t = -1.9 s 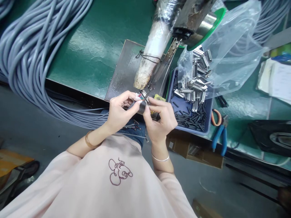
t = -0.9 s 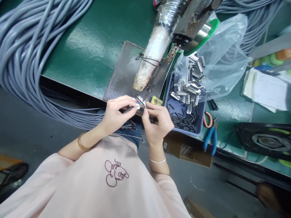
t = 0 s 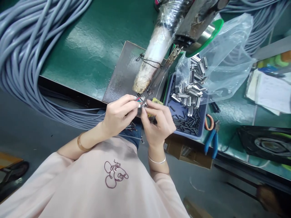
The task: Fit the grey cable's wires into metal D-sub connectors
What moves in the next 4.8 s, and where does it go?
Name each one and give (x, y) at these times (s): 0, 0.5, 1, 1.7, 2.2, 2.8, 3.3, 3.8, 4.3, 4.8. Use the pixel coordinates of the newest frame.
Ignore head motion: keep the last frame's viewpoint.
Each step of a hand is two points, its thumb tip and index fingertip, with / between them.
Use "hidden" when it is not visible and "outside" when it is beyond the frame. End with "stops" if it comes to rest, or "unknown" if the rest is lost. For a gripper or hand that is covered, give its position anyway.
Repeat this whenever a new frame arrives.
metal D-sub connector: (143, 101) (143, 106) (142, 121) (135, 129) (138, 128) (143, 129) (148, 128) (147, 116) (146, 113) (146, 124)
grey cable with coloured wires: (135, 104) (128, 114) (126, 122) (122, 131) (119, 136) (127, 132) (127, 129) (127, 133) (126, 121) (128, 129)
left hand: (135, 106)/(138, 108) (137, 112)/(138, 110) (135, 124)/(134, 123) (133, 131)/(132, 131) (134, 129)/(131, 125) (138, 134)/(138, 135) (138, 132)/(134, 125) (134, 131)/(128, 132) (135, 126)/(135, 116) (140, 130)/(141, 128)

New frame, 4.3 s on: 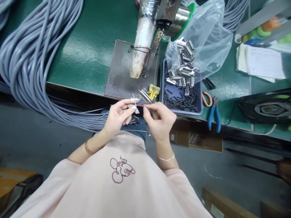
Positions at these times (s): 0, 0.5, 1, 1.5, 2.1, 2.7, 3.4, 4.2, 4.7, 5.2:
metal D-sub connector: (145, 96) (147, 105) (144, 104) (139, 99) (141, 89) (141, 88) (140, 89) (141, 89) (142, 88) (147, 109)
grey cable with coloured wires: (129, 107) (131, 113) (129, 111) (127, 103) (130, 98) (130, 97) (130, 99) (130, 97) (130, 96) (133, 115)
thin solder wire: (156, 71) (156, 71) (156, 71) (156, 71) (156, 71) (156, 71) (156, 71) hidden hidden (186, 83)
left hand: (137, 108)/(136, 102) (143, 112)/(143, 111) (140, 108)/(137, 109) (135, 104)/(129, 104) (138, 95)/(134, 96) (137, 94)/(133, 94) (137, 96)/(135, 96) (138, 95)/(135, 96) (138, 95)/(136, 95) (141, 117)/(143, 114)
right hand: (143, 108)/(143, 109) (151, 107)/(147, 110) (150, 108)/(148, 113) (143, 109)/(146, 111) (144, 98)/(147, 101) (143, 97)/(147, 100) (143, 97)/(145, 99) (143, 96)/(147, 99) (141, 96)/(145, 99) (194, 96)/(189, 98)

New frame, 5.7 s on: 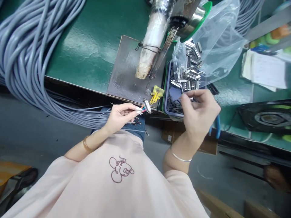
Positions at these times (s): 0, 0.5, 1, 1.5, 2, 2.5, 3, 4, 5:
metal D-sub connector: (147, 107) (143, 106) (142, 104) (142, 105) (140, 101) (146, 91) stops
grey cable with coloured wires: (131, 112) (129, 113) (129, 113) (129, 116) (127, 109) (132, 100) stops
thin solder wire: (178, 73) (162, 73) (162, 73) (162, 73) (162, 73) (162, 73) hidden hidden hidden
left hand: (139, 114)/(142, 112) (139, 111)/(140, 112) (138, 110)/(140, 111) (137, 113)/(138, 112) (138, 109)/(136, 107) (140, 96)/(139, 96) (140, 92)/(140, 92) (139, 94)/(140, 93) (140, 94)/(140, 93)
right hand: (178, 97)/(179, 98) (150, 109)/(151, 112) (146, 107)/(150, 114) (142, 107)/(147, 115) (167, 109)/(170, 104) (149, 101)/(152, 104) (149, 99)/(153, 100) stops

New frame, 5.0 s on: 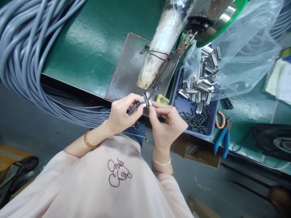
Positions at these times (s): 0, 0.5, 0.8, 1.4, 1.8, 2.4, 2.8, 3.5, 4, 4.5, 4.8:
metal D-sub connector: (147, 99) (148, 98) (147, 100) (148, 98) (148, 98) (147, 98) (147, 99) (147, 100) (150, 105) (147, 110) (145, 110)
grey cable with coloured wires: (133, 109) (133, 108) (133, 109) (133, 107) (133, 107) (133, 106) (133, 106) (133, 108) (132, 115) (125, 128) (125, 128)
left hand: (140, 104)/(141, 102) (141, 103)/(141, 102) (140, 104)/(140, 103) (142, 104)/(141, 103) (141, 104)/(141, 103) (141, 104)/(141, 103) (142, 104)/(140, 103) (140, 105)/(139, 104) (142, 115)/(143, 109) (139, 119)/(136, 116) (137, 122)/(138, 120)
right hand: (149, 108)/(152, 111) (148, 108)/(152, 111) (148, 110)/(152, 114) (148, 108)/(151, 111) (148, 109)/(151, 112) (148, 107)/(152, 111) (148, 108)/(152, 112) (148, 108)/(152, 112) (158, 113)/(161, 116) (153, 122)/(157, 124) (150, 118)/(154, 121)

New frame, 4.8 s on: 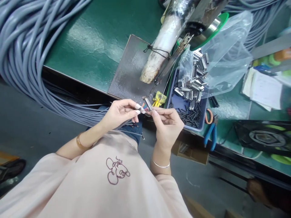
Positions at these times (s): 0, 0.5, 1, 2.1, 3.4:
metal D-sub connector: (147, 104) (147, 100) (149, 93) stops
grey cable with coloured wires: (128, 120) (133, 108) (134, 101) (130, 108) (130, 108)
left hand: (140, 114)/(141, 112) (141, 109)/(140, 110) (143, 100)/(140, 101) (143, 100)/(139, 97) (143, 101)/(138, 97)
right hand: (152, 111)/(155, 114) (150, 109)/(152, 111) (150, 104)/(153, 106) (173, 107)/(181, 100) (150, 100)/(154, 105)

